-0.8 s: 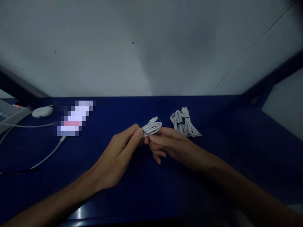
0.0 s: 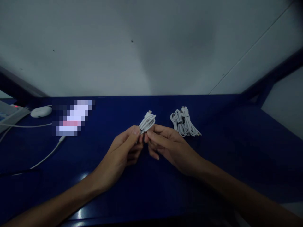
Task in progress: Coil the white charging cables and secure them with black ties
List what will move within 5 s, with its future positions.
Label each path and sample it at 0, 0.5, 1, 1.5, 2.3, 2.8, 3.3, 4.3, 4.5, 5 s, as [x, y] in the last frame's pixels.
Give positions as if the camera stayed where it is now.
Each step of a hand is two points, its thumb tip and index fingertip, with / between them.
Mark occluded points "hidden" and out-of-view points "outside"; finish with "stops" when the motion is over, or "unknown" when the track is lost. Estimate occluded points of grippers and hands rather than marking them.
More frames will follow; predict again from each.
coiled white charging cable: [143, 127] [143, 128] [144, 129] [145, 132] [145, 135] [145, 136] [150, 131] [143, 138] [143, 137] [145, 134]
left hand: [142, 127]/[140, 144] [141, 130]/[139, 145] [144, 133]/[142, 149] [146, 133]/[145, 143] [149, 134]/[154, 127] [148, 130]/[156, 132] [142, 127]/[139, 106] [147, 132]/[149, 135] [146, 131]/[146, 130] [144, 127]/[144, 130]
right hand: [146, 131]/[144, 142] [147, 135]/[146, 143] [149, 136]/[148, 143] [149, 134]/[151, 143] [147, 137]/[153, 145] [151, 135]/[153, 145] [157, 129]/[158, 139] [153, 137]/[148, 143] [149, 139]/[148, 140] [151, 134]/[151, 137]

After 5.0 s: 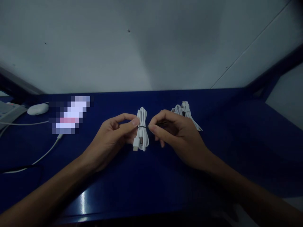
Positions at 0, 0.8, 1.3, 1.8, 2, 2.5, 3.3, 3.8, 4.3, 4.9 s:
left hand: [142, 120]/[142, 125] [146, 131]/[146, 127] [148, 127]/[152, 128] [148, 132]/[149, 126] [145, 131]/[148, 127] [148, 131]/[150, 129] [148, 128]/[147, 122] [146, 127]/[151, 123] [147, 127]/[153, 124] [146, 129]/[154, 129]
right hand: [149, 128]/[149, 131] [148, 128]/[148, 130] [155, 129]/[151, 133] [154, 122]/[154, 137] [151, 126]/[152, 136] [155, 129]/[152, 137] [153, 126]/[151, 134] [153, 128]/[151, 132] [151, 129]/[155, 131] [148, 131]/[154, 134]

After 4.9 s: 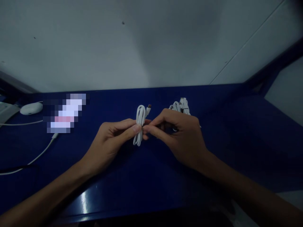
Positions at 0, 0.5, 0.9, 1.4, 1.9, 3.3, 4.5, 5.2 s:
coiled white charging cable: [140, 125] [138, 126] [137, 124] [138, 125] [140, 128] [146, 135] [141, 137] [143, 129]
left hand: [141, 126]/[150, 126] [141, 124]/[153, 124] [138, 120]/[151, 118] [140, 124]/[145, 117] [141, 126]/[149, 119] [142, 133]/[153, 125] [143, 129]/[157, 139] [149, 138]/[146, 127]
right hand: [143, 129]/[149, 132] [145, 126]/[147, 127] [148, 125]/[146, 126] [151, 122]/[146, 127] [144, 127]/[148, 127] [144, 142]/[146, 114] [145, 118]/[138, 127] [147, 114]/[148, 127]

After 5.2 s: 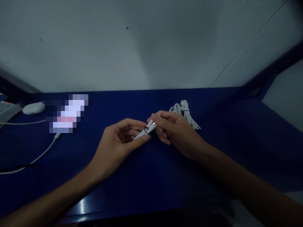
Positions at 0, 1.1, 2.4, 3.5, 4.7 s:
coiled white charging cable: [147, 130] [145, 131] [152, 140] [150, 124] [145, 127]
left hand: [153, 139]/[149, 127] [149, 136]/[148, 127] [146, 142]/[158, 138] [151, 133]/[151, 126] [146, 133]/[147, 129]
right hand: [151, 116]/[152, 128] [150, 118]/[154, 128] [152, 115]/[158, 132] [155, 117]/[155, 122] [146, 124]/[138, 129]

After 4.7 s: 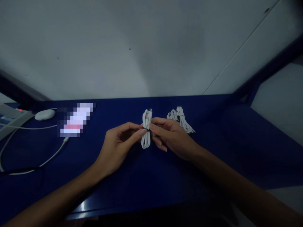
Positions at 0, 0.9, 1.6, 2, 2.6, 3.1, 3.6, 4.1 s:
coiled white charging cable: [147, 129] [146, 127] [146, 126] [146, 129] [147, 129] [175, 110] [189, 122] [188, 123]
left hand: [147, 133]/[148, 130] [145, 128]/[150, 123] [146, 127]/[153, 126] [145, 130]/[154, 131] [146, 128]/[155, 132] [140, 128]/[147, 129] [137, 126]/[148, 129] [139, 128]/[148, 129]
right hand: [147, 126]/[141, 130] [146, 131]/[141, 126] [148, 128]/[144, 125] [146, 130]/[138, 125] [148, 132]/[142, 126] [170, 107]/[169, 109] [187, 118]/[189, 120] [185, 119]/[188, 120]

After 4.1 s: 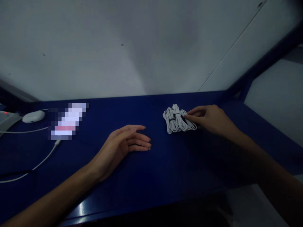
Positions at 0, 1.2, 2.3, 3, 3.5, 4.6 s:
coiled white charging cable: [187, 120] [179, 122] [141, 127] [123, 110] [113, 118] [114, 120]
coiled white charging cable: [177, 115] [170, 117] [131, 122] [131, 128] [130, 122] [135, 127]
coiled white charging cable: [167, 122] [161, 123] [124, 131] [121, 132] stops
coiled white charging cable: [172, 120] [165, 122] [129, 133] [126, 132] stops
coiled white charging cable: [184, 127] [176, 128] [141, 135] [139, 136] stops
left hand: [137, 126]/[147, 128] [143, 132]/[147, 130] [136, 124]/[126, 126] [125, 106]/[128, 116] [117, 111]/[114, 120] [122, 119]/[111, 115]
right hand: [184, 116]/[187, 117] [175, 119]/[176, 119] [140, 126]/[143, 123] [122, 106]/[125, 111] [122, 121]/[138, 129] [132, 115]/[139, 124]

